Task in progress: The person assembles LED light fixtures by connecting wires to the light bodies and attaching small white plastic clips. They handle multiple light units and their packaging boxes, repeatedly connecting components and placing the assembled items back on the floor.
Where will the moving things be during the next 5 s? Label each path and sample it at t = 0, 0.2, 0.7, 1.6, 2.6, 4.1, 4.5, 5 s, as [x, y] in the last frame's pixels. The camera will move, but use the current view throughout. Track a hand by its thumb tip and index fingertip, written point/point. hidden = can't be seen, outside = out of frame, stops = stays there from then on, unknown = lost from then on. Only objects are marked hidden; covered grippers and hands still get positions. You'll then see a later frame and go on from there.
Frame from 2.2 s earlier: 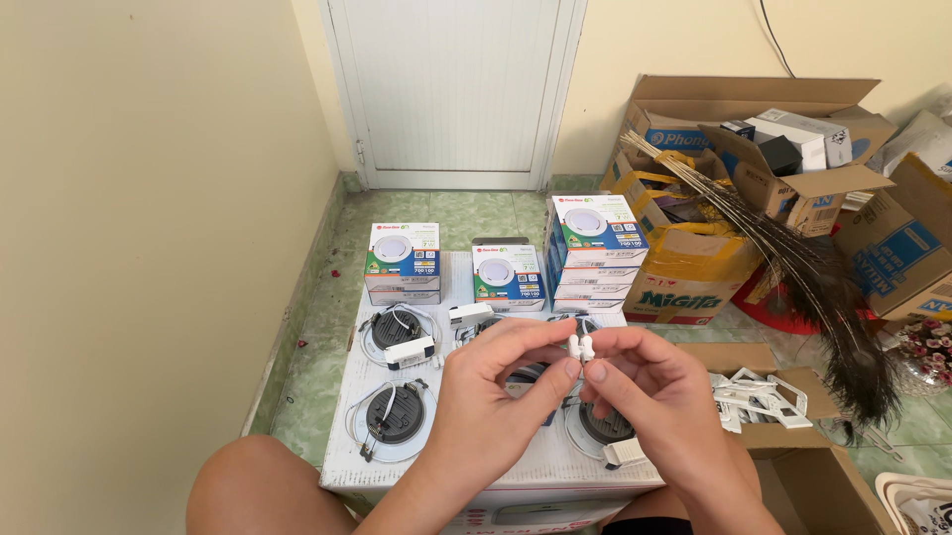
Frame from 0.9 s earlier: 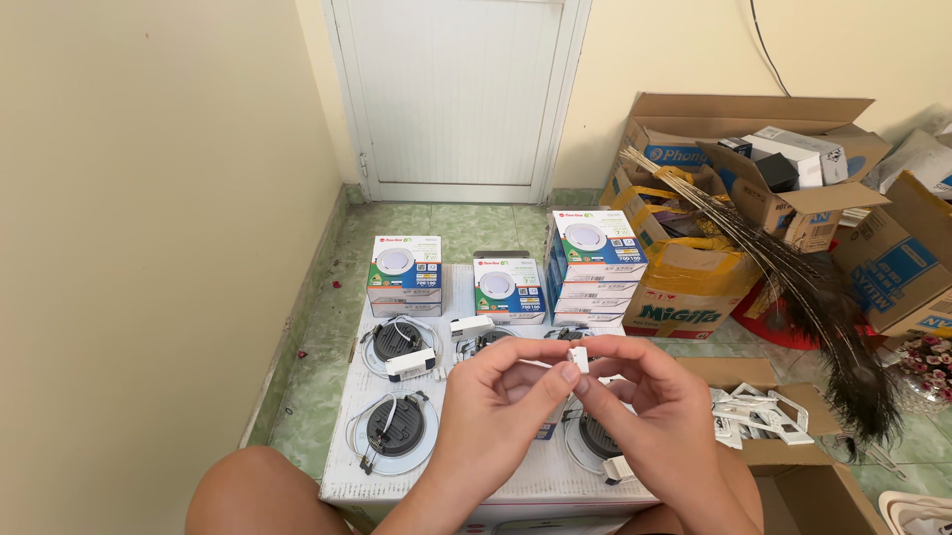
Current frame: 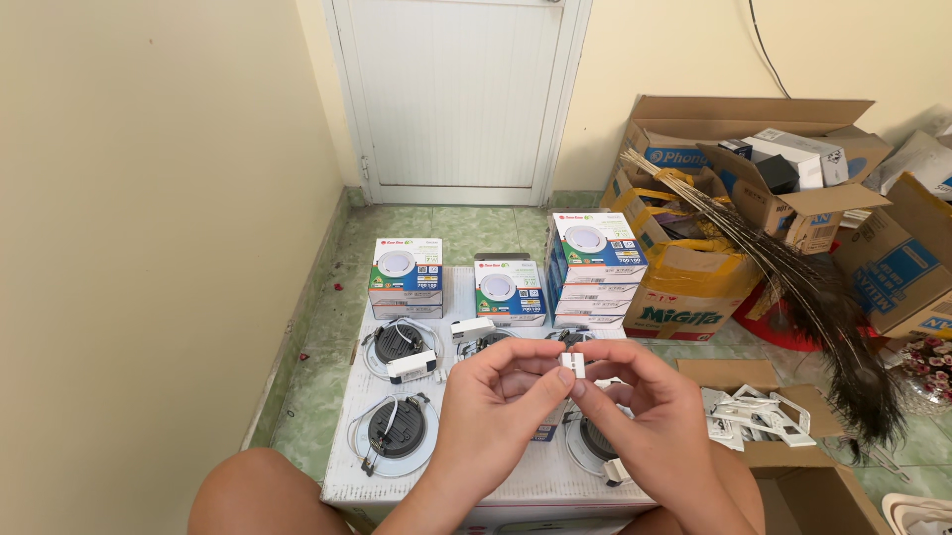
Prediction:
small white wire connector: [573, 364] [571, 365] [570, 365] [564, 367] [582, 436] hidden hidden hidden
white and blue LED light box: [544, 429] [544, 429] [544, 429] [544, 429] [531, 413] [521, 402] [521, 405] [448, 276]
left hand: [567, 375]/[567, 354] [567, 376]/[567, 355] [576, 384]/[568, 357] [554, 376]/[559, 357] [503, 422]/[520, 404] [494, 402]/[501, 390] [504, 425]/[480, 373] [427, 262]/[410, 253]
right hand: [575, 386]/[579, 357] [574, 388]/[578, 354] [573, 387]/[578, 353] [563, 392]/[574, 357] [589, 448]/[589, 422] [559, 403]/[551, 392] [562, 415]/[553, 399] unknown

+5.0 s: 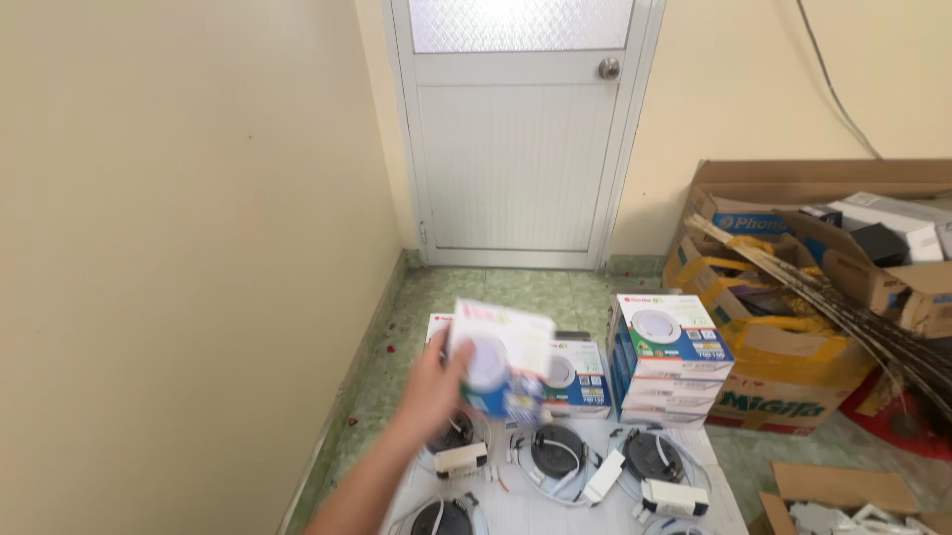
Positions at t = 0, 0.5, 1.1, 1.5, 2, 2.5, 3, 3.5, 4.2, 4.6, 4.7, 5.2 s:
white and blue LED light box: [501, 360] [470, 330] [468, 332] [469, 332] [452, 339] stops
round LED downlight with spring clips: [442, 522] [442, 522] [442, 522] [442, 522] [442, 522] [442, 530] outside outside outside outside outside [595, 494]
left hand: [479, 346]/[462, 331] [441, 303]/[416, 298] [452, 381]/[445, 318] [456, 379]/[446, 317] [451, 485]/[431, 467] outside/[406, 482] outside/[447, 500] outside outside outside outside [530, 501]/[539, 485]

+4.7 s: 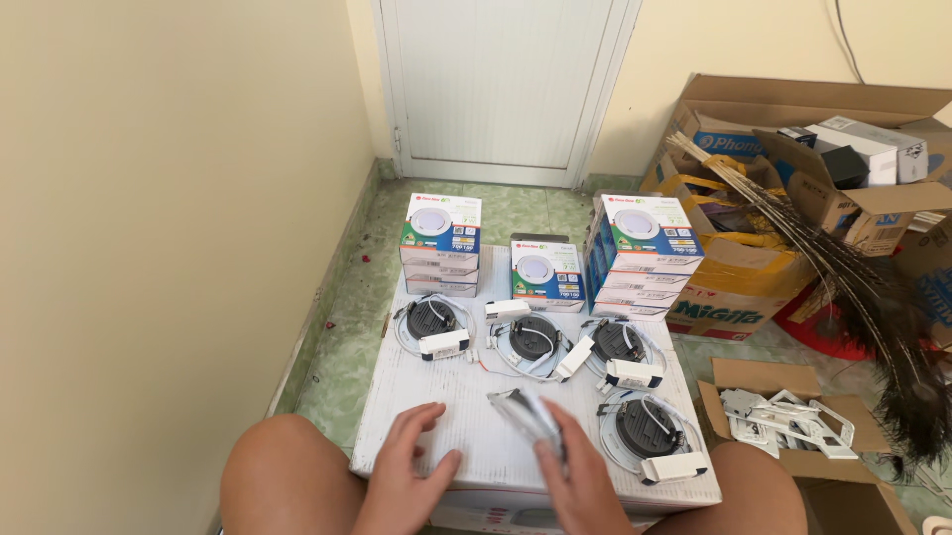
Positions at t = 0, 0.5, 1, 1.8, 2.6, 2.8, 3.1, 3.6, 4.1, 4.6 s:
round LED downlight with spring clips: [528, 419] [573, 373] [602, 285] [629, 225] [634, 226] [634, 228] [657, 222] [645, 217] [645, 221] [666, 232]
left hand: [455, 455]/[446, 413] [516, 376]/[523, 364] [534, 273]/[539, 258] [549, 237]/[553, 219] [559, 236]/[549, 202] [556, 229]/[558, 195] [579, 268]/[581, 199] [580, 233]/[570, 212] [592, 230]/[571, 249] [593, 254]/[585, 213]
right hand: [542, 446]/[541, 406] [614, 364]/[603, 329] [648, 304]/[641, 278] [680, 252]/[689, 226] [693, 282]/[705, 202] [696, 281]/[695, 219] [721, 243]/[707, 209] [743, 240]/[699, 220] [705, 234]/[712, 252] [721, 269]/[742, 215]

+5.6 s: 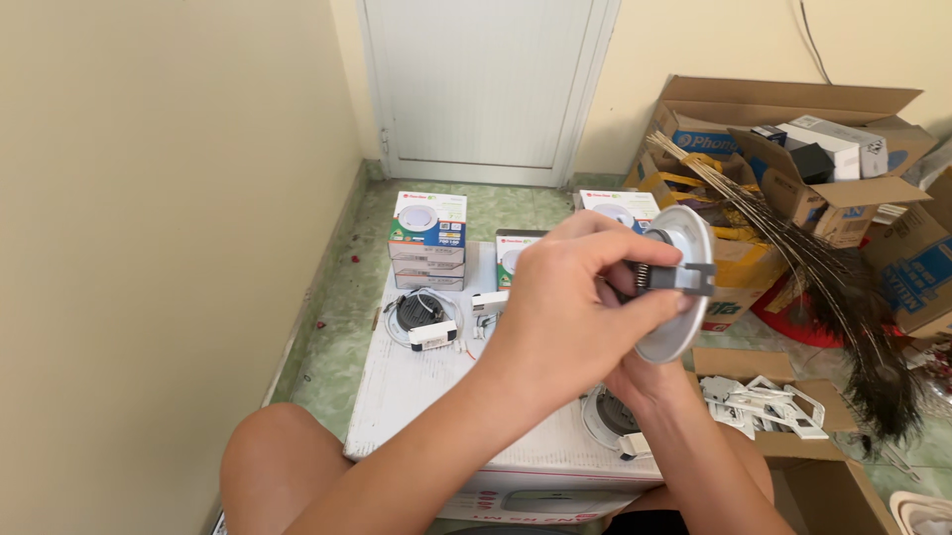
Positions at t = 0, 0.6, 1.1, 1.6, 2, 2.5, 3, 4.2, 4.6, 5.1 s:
round LED downlight with spring clips: [669, 282] [646, 241] [646, 251] [605, 285] [627, 285] [598, 252] [581, 282] [616, 231] [601, 241] [598, 256]
left hand: [676, 302]/[679, 259] [576, 255]/[575, 214] [559, 275]/[545, 197] [618, 323]/[568, 241] [577, 322]/[551, 249] [540, 257]/[543, 269] [566, 290]/[545, 286] [562, 272]/[542, 198] [560, 262]/[537, 217] [537, 243]/[521, 272]
right hand: [611, 283]/[621, 251] [676, 273]/[708, 217] [703, 259]/[724, 215] [631, 301]/[637, 264] [698, 289]/[718, 214] [639, 298]/[654, 264] [626, 293]/[624, 303] [649, 297]/[686, 221] [667, 276]/[686, 219] [685, 253]/[659, 257]

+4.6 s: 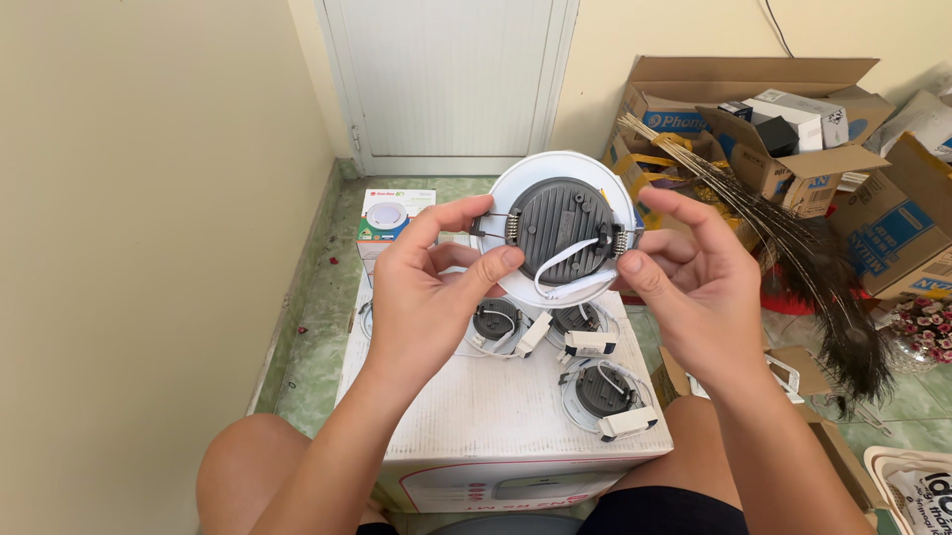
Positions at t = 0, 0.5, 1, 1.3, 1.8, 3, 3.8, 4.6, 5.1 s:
round LED downlight with spring clips: [559, 230] [560, 245] [559, 261] [555, 244] [562, 258] [569, 249] [537, 290] [576, 305] [561, 280]
left hand: [517, 254]/[493, 209] [496, 236]/[483, 267] [499, 238]/[490, 239] [504, 257]/[476, 228] [547, 278]/[521, 259] [516, 265]/[506, 255] [547, 313]/[555, 294] [486, 308]/[501, 271] [501, 282]/[496, 261]
right hand: [627, 261]/[644, 202] [647, 237]/[623, 241] [636, 251]/[613, 243] [622, 261]/[626, 219] [601, 282]/[591, 258] [642, 274]/[621, 264] [545, 344]/[562, 299] [654, 282]/[634, 259] [625, 281]/[644, 237]

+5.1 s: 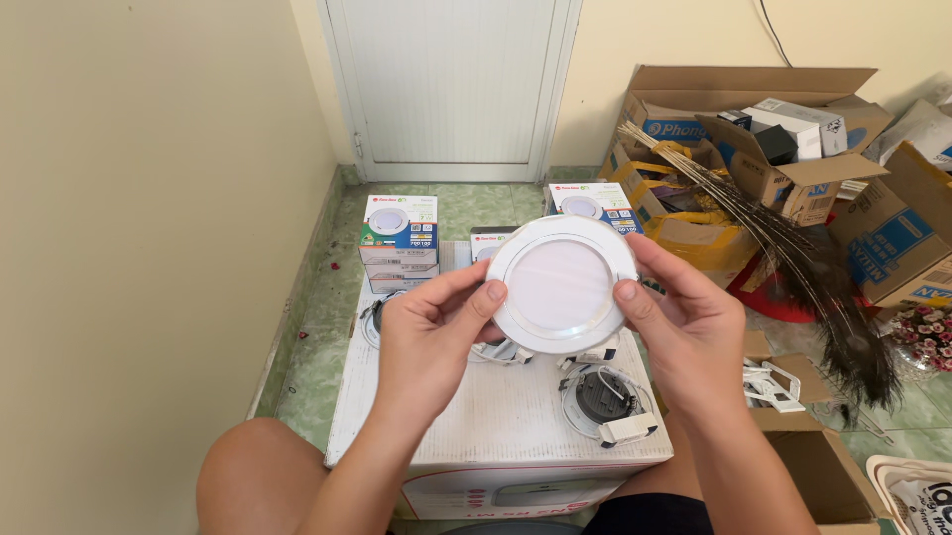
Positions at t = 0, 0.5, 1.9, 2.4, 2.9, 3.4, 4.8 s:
round LED downlight with spring clips: [561, 284] [581, 256] [550, 247] [551, 253] [575, 267] [619, 310] [550, 313]
left hand: [501, 285]/[497, 264] [497, 268]/[515, 262] [500, 251]/[497, 245] [505, 258]/[498, 252] [528, 289]/[520, 251] [625, 329]/[633, 293] [529, 357]/[522, 301]
right hand: [624, 285]/[643, 241] [641, 267]/[661, 256] [633, 241]/[598, 244] [607, 272]/[606, 236] [603, 280]/[629, 225] [577, 321]/[603, 258] [591, 320]/[617, 257]

